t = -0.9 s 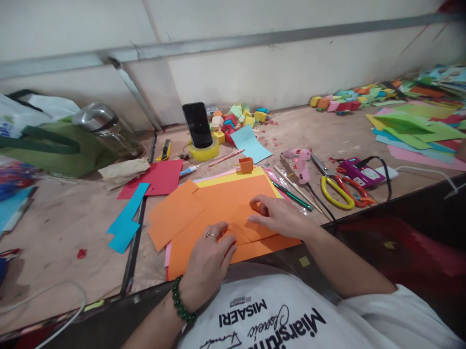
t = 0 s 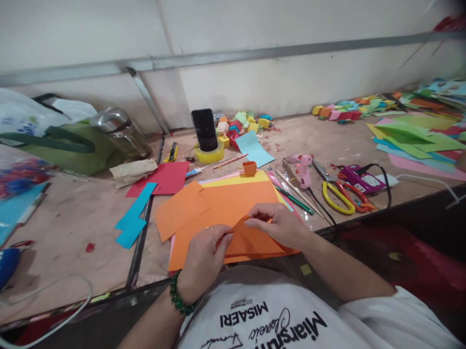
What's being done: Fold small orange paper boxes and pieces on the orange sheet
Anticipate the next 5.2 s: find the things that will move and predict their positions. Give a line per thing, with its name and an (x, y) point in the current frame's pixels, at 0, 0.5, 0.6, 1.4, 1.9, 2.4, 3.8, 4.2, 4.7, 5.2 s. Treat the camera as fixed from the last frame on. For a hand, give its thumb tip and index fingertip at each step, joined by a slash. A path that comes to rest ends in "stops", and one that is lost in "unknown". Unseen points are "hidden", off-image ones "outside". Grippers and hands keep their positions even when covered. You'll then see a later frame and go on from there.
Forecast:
orange origami paper square: (249, 240) (251, 223) (251, 223) (250, 225) (245, 216) (237, 217) (234, 218) stops
left hand: (228, 232)/(234, 233) (245, 244)/(249, 233) (244, 244)/(248, 234) (219, 253)/(224, 240) (215, 247)/(217, 235) (225, 231)/(223, 211) (218, 221)/(214, 228) (218, 222)/(213, 230) (220, 217)/(215, 219) (219, 217)/(208, 227)
right hand: (245, 220)/(248, 225) (249, 206)/(248, 207) (252, 214)/(248, 216) (290, 238)/(278, 241) (279, 224)/(272, 225) (253, 221)/(249, 197) (249, 212)/(257, 212) (243, 219)/(247, 206) (245, 217)/(255, 214) (246, 205)/(249, 195)

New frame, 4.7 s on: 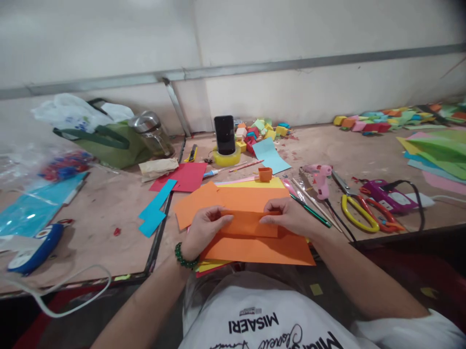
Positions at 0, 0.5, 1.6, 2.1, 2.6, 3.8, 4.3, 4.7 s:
orange origami paper square: (247, 223) (247, 221) (248, 221) (252, 223) (248, 227) (257, 229) (249, 226) (252, 225)
left hand: (235, 217)/(229, 219) (235, 216)/(223, 224) (232, 217)/(225, 227) (231, 217)/(224, 230) (230, 223)/(240, 221) (217, 249)/(236, 245) (217, 251)/(234, 248) (220, 246)/(230, 241)
right hand: (259, 219)/(269, 219) (261, 208)/(264, 199) (267, 206)/(272, 204) (265, 207)/(270, 202) (266, 213)/(261, 202) (285, 241)/(278, 244) (255, 252)/(253, 250) (289, 228)/(279, 234)

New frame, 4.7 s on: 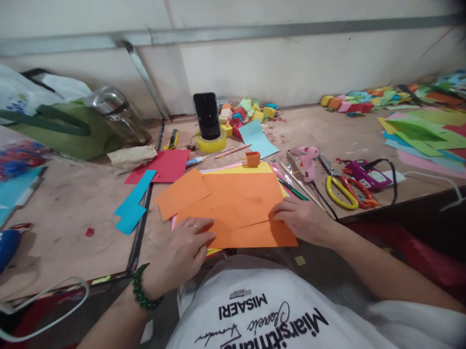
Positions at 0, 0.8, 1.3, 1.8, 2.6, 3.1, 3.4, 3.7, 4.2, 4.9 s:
orange origami paper square: (240, 213) (237, 211) (240, 225) (242, 205) (243, 207) (242, 204) (242, 210) (242, 210) (239, 195) (232, 195)
left hand: (207, 237)/(218, 231) (222, 222)/(229, 216) (219, 230)/(229, 224) (217, 215)/(216, 224) (215, 232)/(221, 226) (220, 217)/(226, 200) (221, 219)/(231, 216) (231, 230)/(229, 216) (234, 236)/(231, 208) (228, 231)/(228, 223)
right hand: (277, 213)/(267, 219) (249, 204)/(238, 195) (260, 221)/(250, 225) (258, 209)/(256, 194) (274, 212)/(265, 214) (273, 207)/(262, 199) (264, 212)/(253, 212) (271, 209)/(260, 198) (254, 216)/(244, 217) (243, 205)/(250, 206)

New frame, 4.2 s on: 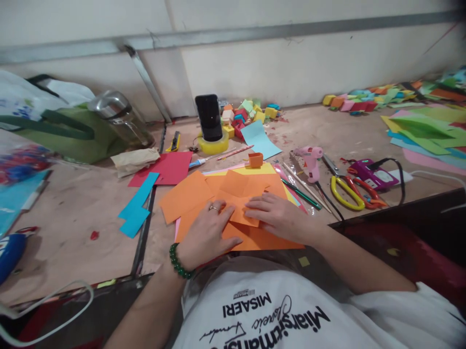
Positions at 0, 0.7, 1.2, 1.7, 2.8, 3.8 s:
left hand: (238, 238)/(235, 210) (233, 234)/(233, 225) (234, 231)/(236, 216) (235, 229)/(238, 224) (235, 234)/(239, 229) (233, 233)/(234, 233)
right hand: (258, 218)/(248, 219) (247, 207)/(255, 208) (247, 206)/(254, 209) (248, 206)/(255, 209) (256, 209)/(258, 192) unknown

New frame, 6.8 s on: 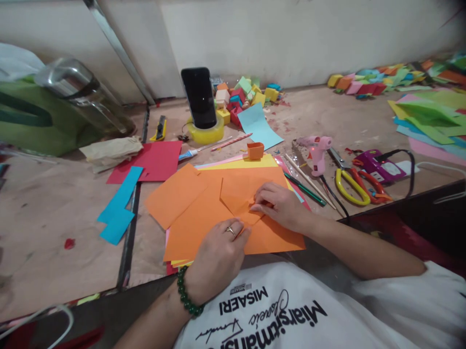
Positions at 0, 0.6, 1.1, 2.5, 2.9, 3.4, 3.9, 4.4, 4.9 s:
right hand: (251, 204)/(258, 207) (271, 205)/(262, 193) (255, 213)/(256, 184) (267, 228)/(257, 233) (251, 213)/(258, 213) (249, 210)/(256, 211) (248, 208)/(257, 211) (259, 215)/(253, 197) (261, 207)/(259, 193)

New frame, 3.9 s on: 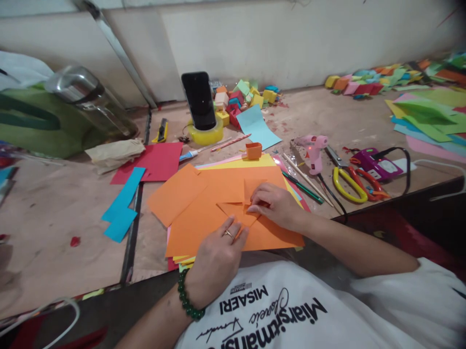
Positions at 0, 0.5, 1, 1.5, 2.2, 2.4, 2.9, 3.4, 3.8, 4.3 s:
left hand: (236, 241)/(248, 230) (236, 241)/(247, 230) (235, 244)/(247, 230) (243, 230)/(243, 228) (231, 226)/(238, 221) (241, 235)/(248, 224) (239, 243)/(244, 235) (240, 242)/(246, 232) stops
right hand: (247, 206)/(255, 209) (258, 213)/(251, 195) (260, 205)/(257, 191) (279, 204)/(266, 191) (260, 222)/(253, 222) (264, 224)/(250, 222) (248, 209)/(254, 212) (245, 209)/(253, 209) (244, 208)/(253, 209) (246, 215)/(250, 203)

